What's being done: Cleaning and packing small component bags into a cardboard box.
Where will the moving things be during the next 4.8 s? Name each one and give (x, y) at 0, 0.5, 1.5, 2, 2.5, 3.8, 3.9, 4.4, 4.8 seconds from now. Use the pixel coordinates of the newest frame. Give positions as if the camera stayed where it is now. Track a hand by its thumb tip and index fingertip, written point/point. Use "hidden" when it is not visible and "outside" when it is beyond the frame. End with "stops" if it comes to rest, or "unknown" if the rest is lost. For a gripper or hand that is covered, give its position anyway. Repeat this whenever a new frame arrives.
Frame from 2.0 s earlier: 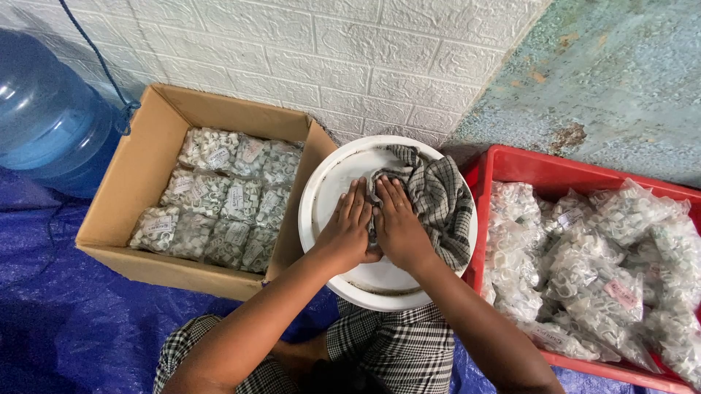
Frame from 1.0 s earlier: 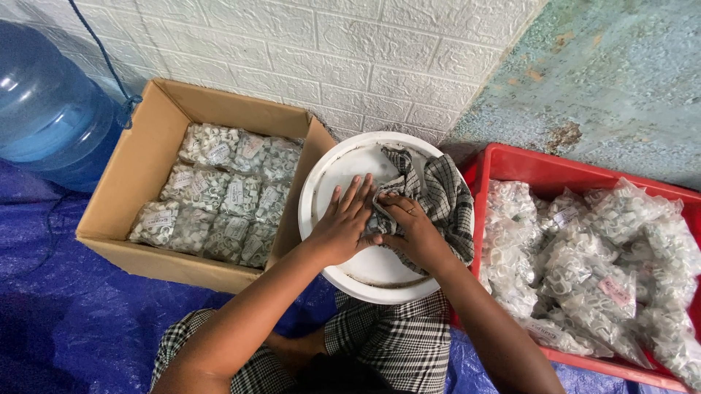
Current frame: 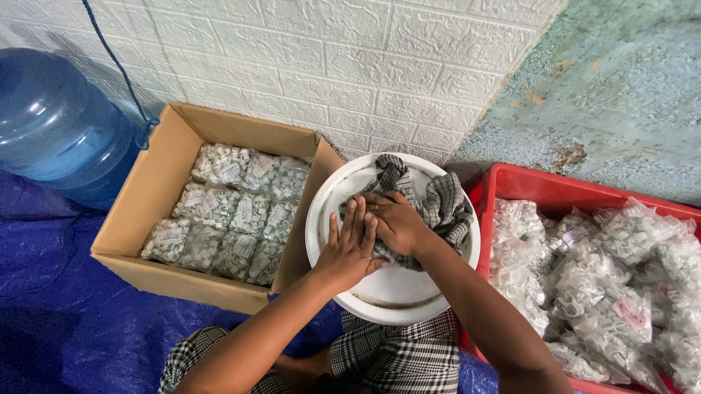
gray checkered cloth: (418, 210) (421, 210) (428, 235) (442, 237) (434, 215) (433, 214) (434, 221) (439, 221) (441, 218)
clear bag of white clips: (364, 232) (365, 229) (367, 235) (383, 233) (380, 242) (378, 242) (375, 241) (381, 240) (382, 242)
left hand: (386, 260)/(376, 217) (385, 259)/(387, 218) (389, 207)/(391, 216) (392, 245)/(383, 207) (393, 264)/(376, 199) (400, 281)/(378, 198) (400, 281)/(379, 199) (409, 265)/(376, 200) (407, 255)/(376, 201)
right hand: (366, 212)/(363, 223) (368, 212)/(364, 207) (366, 277)/(357, 257) (397, 242)/(406, 213) (379, 214)/(372, 198) (381, 214)/(383, 191) (378, 236)/(382, 206) (380, 246)/(387, 211) (380, 231)/(381, 203)

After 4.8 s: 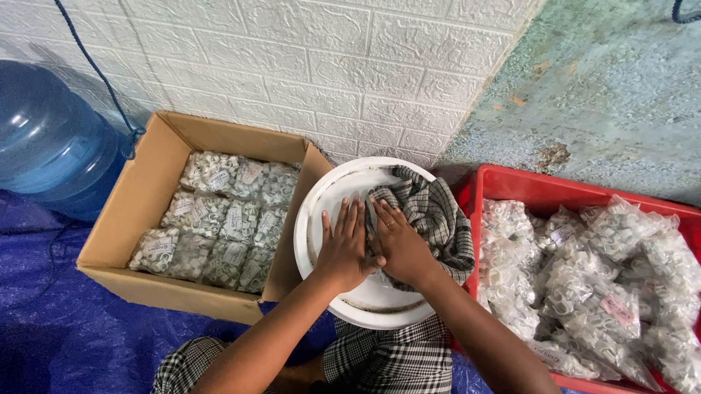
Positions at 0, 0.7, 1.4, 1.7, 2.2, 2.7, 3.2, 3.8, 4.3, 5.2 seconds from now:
gray checkered cloth: (427, 222) (425, 224) (430, 232) (440, 230) stops
left hand: (394, 260)/(363, 207) (398, 279)/(361, 205) (372, 234)/(371, 204) (384, 246)/(372, 208) (382, 252)/(367, 212) (358, 248)/(375, 220) (357, 287)/(369, 225) (368, 254)/(365, 210) (352, 272)/(370, 220) (368, 216)/(377, 201)
right hand: (368, 237)/(369, 208) (373, 236)/(367, 209) (350, 273)/(378, 221) (392, 226)/(398, 198) (405, 245)/(395, 218) (400, 262)/(370, 238) (392, 267)/(368, 240) (372, 288)/(370, 210) (378, 280)/(362, 238) (399, 210)/(386, 204)

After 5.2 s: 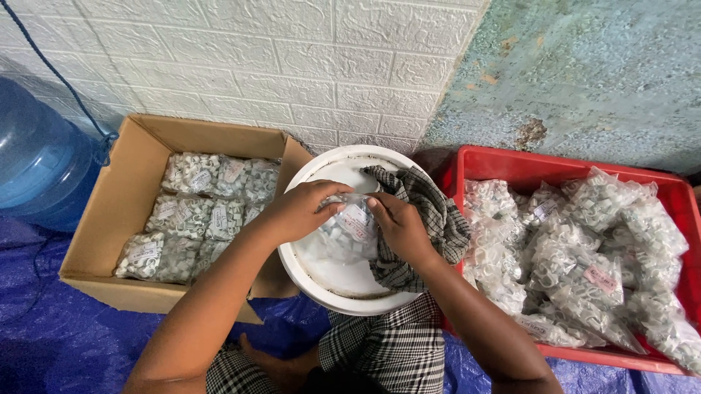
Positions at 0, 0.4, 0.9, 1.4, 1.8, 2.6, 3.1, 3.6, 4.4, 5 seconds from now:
gray checkered cloth: (423, 223) (423, 223) (417, 216) (386, 202) (386, 224) (392, 213) (393, 216) (390, 212) (384, 213) (394, 202)
clear bag of white clips: (347, 228) (349, 227) (359, 225) (363, 238) hidden hidden hidden (342, 240) hidden hidden
left hand: (341, 205)/(351, 189) (343, 203)/(349, 189) (364, 235)/(360, 200) (363, 240)/(356, 208) (364, 240)/(355, 197) (356, 253)/(352, 200) (354, 252)/(358, 201) (362, 242)/(357, 199) (351, 219)/(349, 185) (363, 239)/(339, 187)
right hand: (373, 197)/(362, 192) (371, 214)/(377, 186) (400, 220)/(396, 213) (355, 197)/(353, 177) (366, 252)/(370, 216) (369, 213)/(358, 187) (373, 224)/(362, 192) (369, 225)/(356, 192) (356, 221)/(355, 195) (355, 196)/(341, 180)

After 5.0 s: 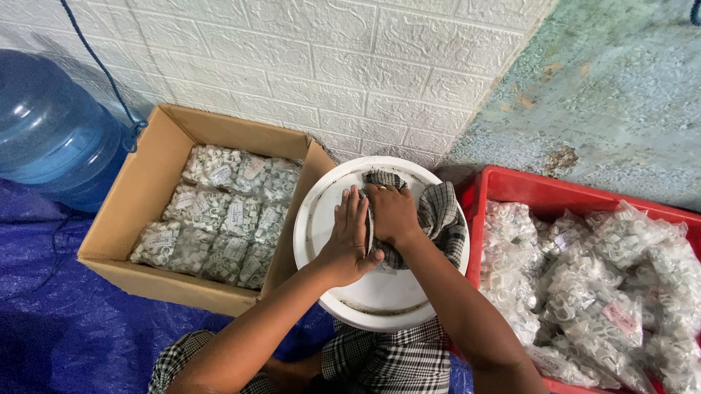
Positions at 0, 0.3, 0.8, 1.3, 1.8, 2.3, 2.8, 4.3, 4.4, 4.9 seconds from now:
gray checkered cloth: (418, 219) (415, 219) (420, 231) (421, 229) (419, 235) (421, 226) (419, 234) (427, 235) (426, 236) (423, 243)
left hand: (386, 255)/(366, 199) (391, 254)/(369, 197) (385, 246)/(372, 197) (375, 225)/(376, 197) (391, 245)/(378, 199) (397, 253)/(387, 203) (390, 251)/(377, 200) (405, 261)/(382, 222) (407, 263)/(388, 211) (410, 269)/(387, 210)
right hand: (379, 208)/(366, 191) (377, 202)/(371, 201) (388, 234)/(385, 218) (399, 230)/(397, 203) (388, 243)/(376, 210) (404, 237)/(403, 192) (381, 241)/(378, 238) (410, 243)/(408, 212) (406, 249)/(405, 218) (396, 255)/(397, 219)

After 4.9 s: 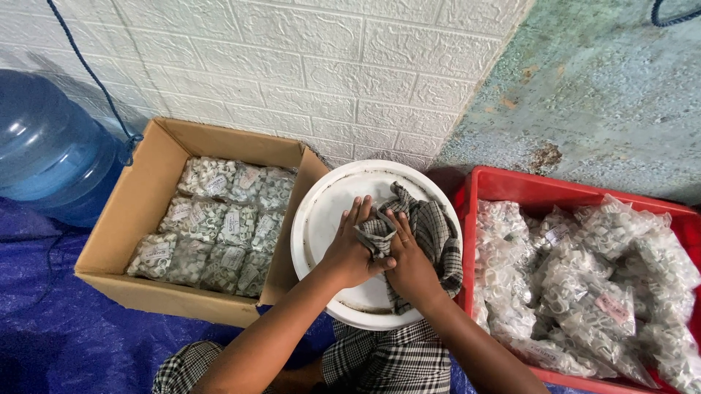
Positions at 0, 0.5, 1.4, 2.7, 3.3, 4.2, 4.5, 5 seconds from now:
gray checkered cloth: (414, 240) (411, 231) (412, 232) (441, 228) (437, 218) stops
clear bag of white clips: hidden hidden hidden (374, 238) (364, 239) (207, 199) (162, 211) (178, 215)
left hand: (403, 265)/(379, 210) (403, 280)/(375, 206) (396, 284)/(372, 208) (382, 284)/(368, 212) (367, 288)/(363, 212) (203, 231)/(197, 166) (162, 231)/(153, 189) (164, 215)/(178, 197)
right hand: (389, 253)/(388, 218) (388, 231)/(381, 211) (386, 233)/(377, 198) (411, 216)/(402, 194) (353, 281)/(364, 206) (212, 227)/(199, 158) (167, 236)/(154, 184) (183, 231)/(174, 192)

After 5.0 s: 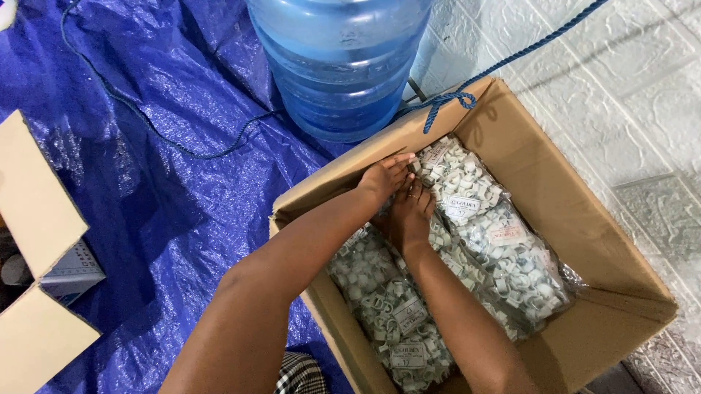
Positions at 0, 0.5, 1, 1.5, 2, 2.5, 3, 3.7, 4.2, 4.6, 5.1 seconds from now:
clear bag of white clips: (390, 201) (395, 205) (410, 234) (410, 234) (410, 234) (410, 234) (410, 234) hidden hidden hidden hidden
left hand: (379, 191)/(407, 180) (389, 196)/(409, 177) (429, 241)/(460, 205) outside outside outside outside outside outside outside outside
right hand: (378, 222)/(412, 176) (376, 217)/(411, 176) (415, 274)/(470, 206) outside outside outside outside outside outside outside outside

